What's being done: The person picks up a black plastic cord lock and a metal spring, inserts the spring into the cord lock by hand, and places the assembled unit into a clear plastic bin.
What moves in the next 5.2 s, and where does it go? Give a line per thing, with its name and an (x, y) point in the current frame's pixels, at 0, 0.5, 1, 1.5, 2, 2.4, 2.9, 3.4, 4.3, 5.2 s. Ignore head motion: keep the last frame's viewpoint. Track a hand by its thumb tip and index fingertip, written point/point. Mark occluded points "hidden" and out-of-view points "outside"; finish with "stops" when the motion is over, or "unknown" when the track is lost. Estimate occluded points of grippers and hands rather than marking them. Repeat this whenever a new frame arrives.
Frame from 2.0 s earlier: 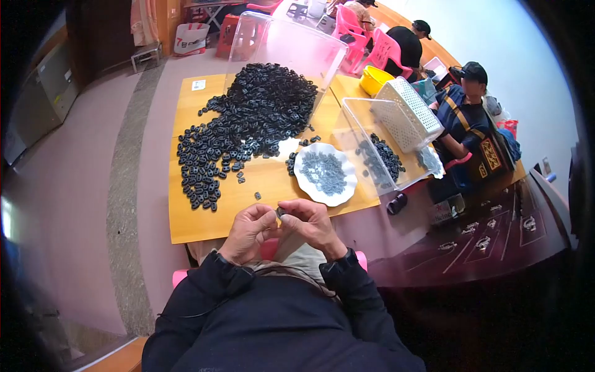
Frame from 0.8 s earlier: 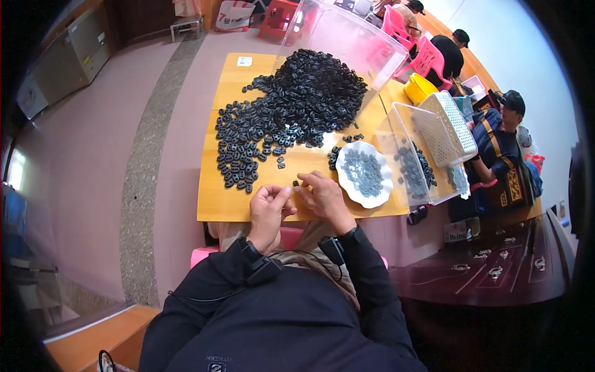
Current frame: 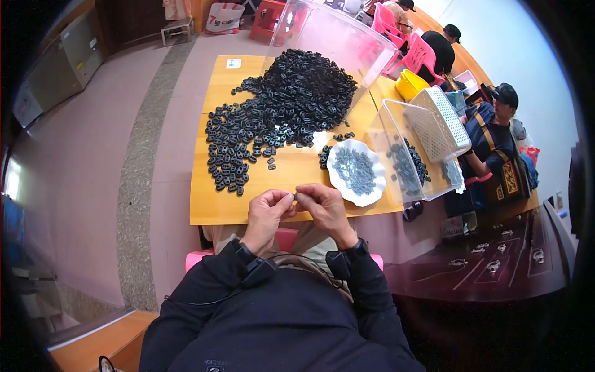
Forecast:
left hand: (290, 196)/(292, 196) (291, 197)/(291, 195) (291, 197)/(290, 194) (295, 199)/(296, 197) (304, 204)/(305, 207) (304, 204)/(308, 210) (303, 206)/(307, 209) (301, 204)/(301, 206) (303, 207)/(300, 206) (298, 200)/(301, 210)
right hand: (301, 195)/(299, 189) (350, 179)/(350, 177) (353, 174)/(353, 175) (356, 175)/(357, 176) (316, 208)/(317, 205) (316, 210)/(316, 206) (313, 207)/(313, 205) (336, 190)/(337, 190) (347, 177)/(348, 177) (344, 171)/(345, 169)

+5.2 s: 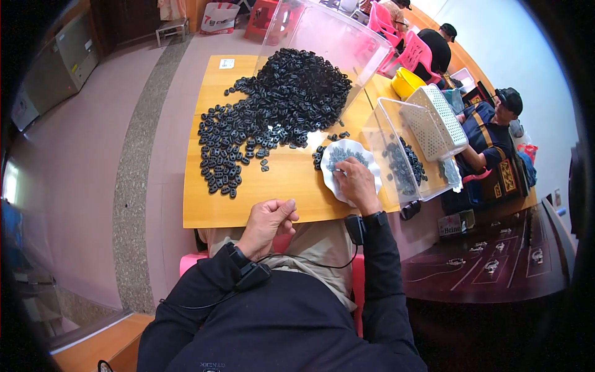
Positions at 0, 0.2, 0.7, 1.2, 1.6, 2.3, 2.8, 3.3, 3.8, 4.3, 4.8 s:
small metal spring: hidden hidden (349, 174) (317, 193) (302, 199) (296, 204) (295, 204) (294, 204) (293, 203) (293, 204) hidden
left hand: (292, 202)/(295, 211) (291, 201)/(293, 211) (290, 200)/(292, 210) (285, 199)/(287, 199) (286, 203)/(288, 198) (292, 208)/(294, 202) (291, 206)/(293, 203) (288, 204)/(291, 202) stops
right hand: (339, 171)/(340, 170) (339, 171)/(340, 173) (345, 173)/(346, 171) (320, 195)/(319, 192) (306, 199)/(303, 195) (300, 203)/(299, 202) stops

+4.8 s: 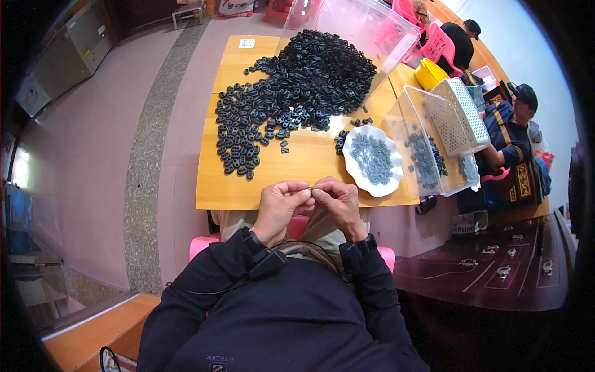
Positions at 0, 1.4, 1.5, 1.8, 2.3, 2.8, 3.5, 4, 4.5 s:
black cord lock plunger: (310, 190) (310, 189) (310, 189) (309, 186) (292, 173) (290, 171) (290, 172) (298, 177) hidden
small metal spring: hidden hidden hidden (311, 186) (295, 171) (293, 170) hidden hidden hidden
black cord lock housing: hidden hidden hidden hidden hidden hidden (309, 162) (309, 180) (309, 181)
left hand: (306, 191)/(307, 187) (305, 189)/(306, 185) (305, 189)/(306, 185) (304, 187)/(306, 184) (287, 175)/(287, 170) (284, 173)/(284, 168) (286, 173)/(285, 169) (292, 178)/(292, 173) unknown
right hand: (316, 192)/(314, 191) (315, 188)/(312, 190) (315, 189)/(312, 190) (315, 186)/(312, 187) (296, 148)/(295, 144) (285, 141)/(289, 136) (311, 162)/(309, 157) (311, 186)/(308, 174) (311, 186)/(308, 173)

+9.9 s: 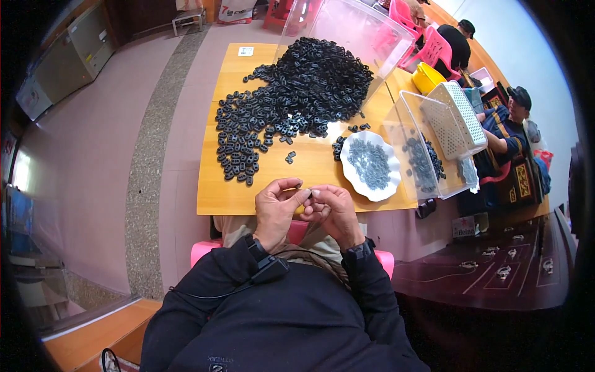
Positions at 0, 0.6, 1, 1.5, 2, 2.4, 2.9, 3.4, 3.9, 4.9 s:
black cord lock housing: (311, 193) (312, 195) (308, 193) (312, 195) (311, 196) (312, 199) (313, 199) (310, 196) (300, 187) hidden
small black plastic cord lock piece: hidden hidden hidden hidden hidden hidden hidden (314, 196) (309, 178) (303, 166)
left hand: (306, 192)/(299, 183) (308, 193)/(302, 183) (305, 190)/(300, 182) (308, 194)/(303, 184) (307, 193)/(303, 184) (308, 195)/(305, 185) (310, 196)/(306, 186) (306, 191)/(303, 183) (296, 184)/(292, 176) (298, 186)/(296, 181)
right hand: (318, 191)/(309, 191) (319, 192)/(313, 195) (315, 195)/(308, 193) (314, 199)/(313, 202) (313, 198)/(314, 193) (316, 200)/(317, 195) (318, 202)/(318, 197) (321, 199)/(320, 196) (316, 181)/(317, 181) (304, 193)/(302, 187)

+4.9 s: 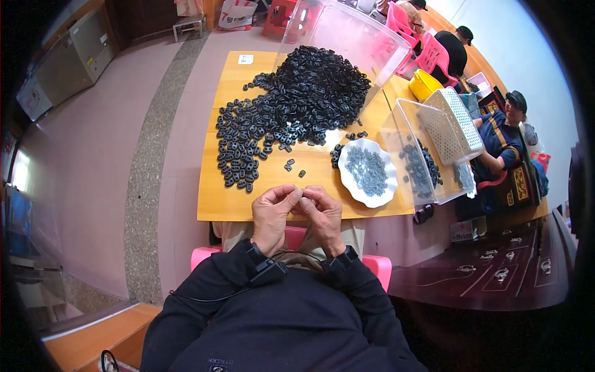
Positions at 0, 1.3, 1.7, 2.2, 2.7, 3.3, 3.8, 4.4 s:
left hand: (296, 193)/(294, 189) (294, 193)/(294, 187) (297, 195)/(297, 190) (297, 196)/(297, 192) (298, 196)/(299, 192) (299, 196)/(301, 193) (300, 197)/(303, 193) (304, 199)/(306, 196)
right hand: (302, 200)/(300, 194) (318, 190)/(316, 186) (317, 192)/(315, 186) (315, 193)/(312, 187) (312, 197)/(309, 190) (311, 199)/(309, 190) stops

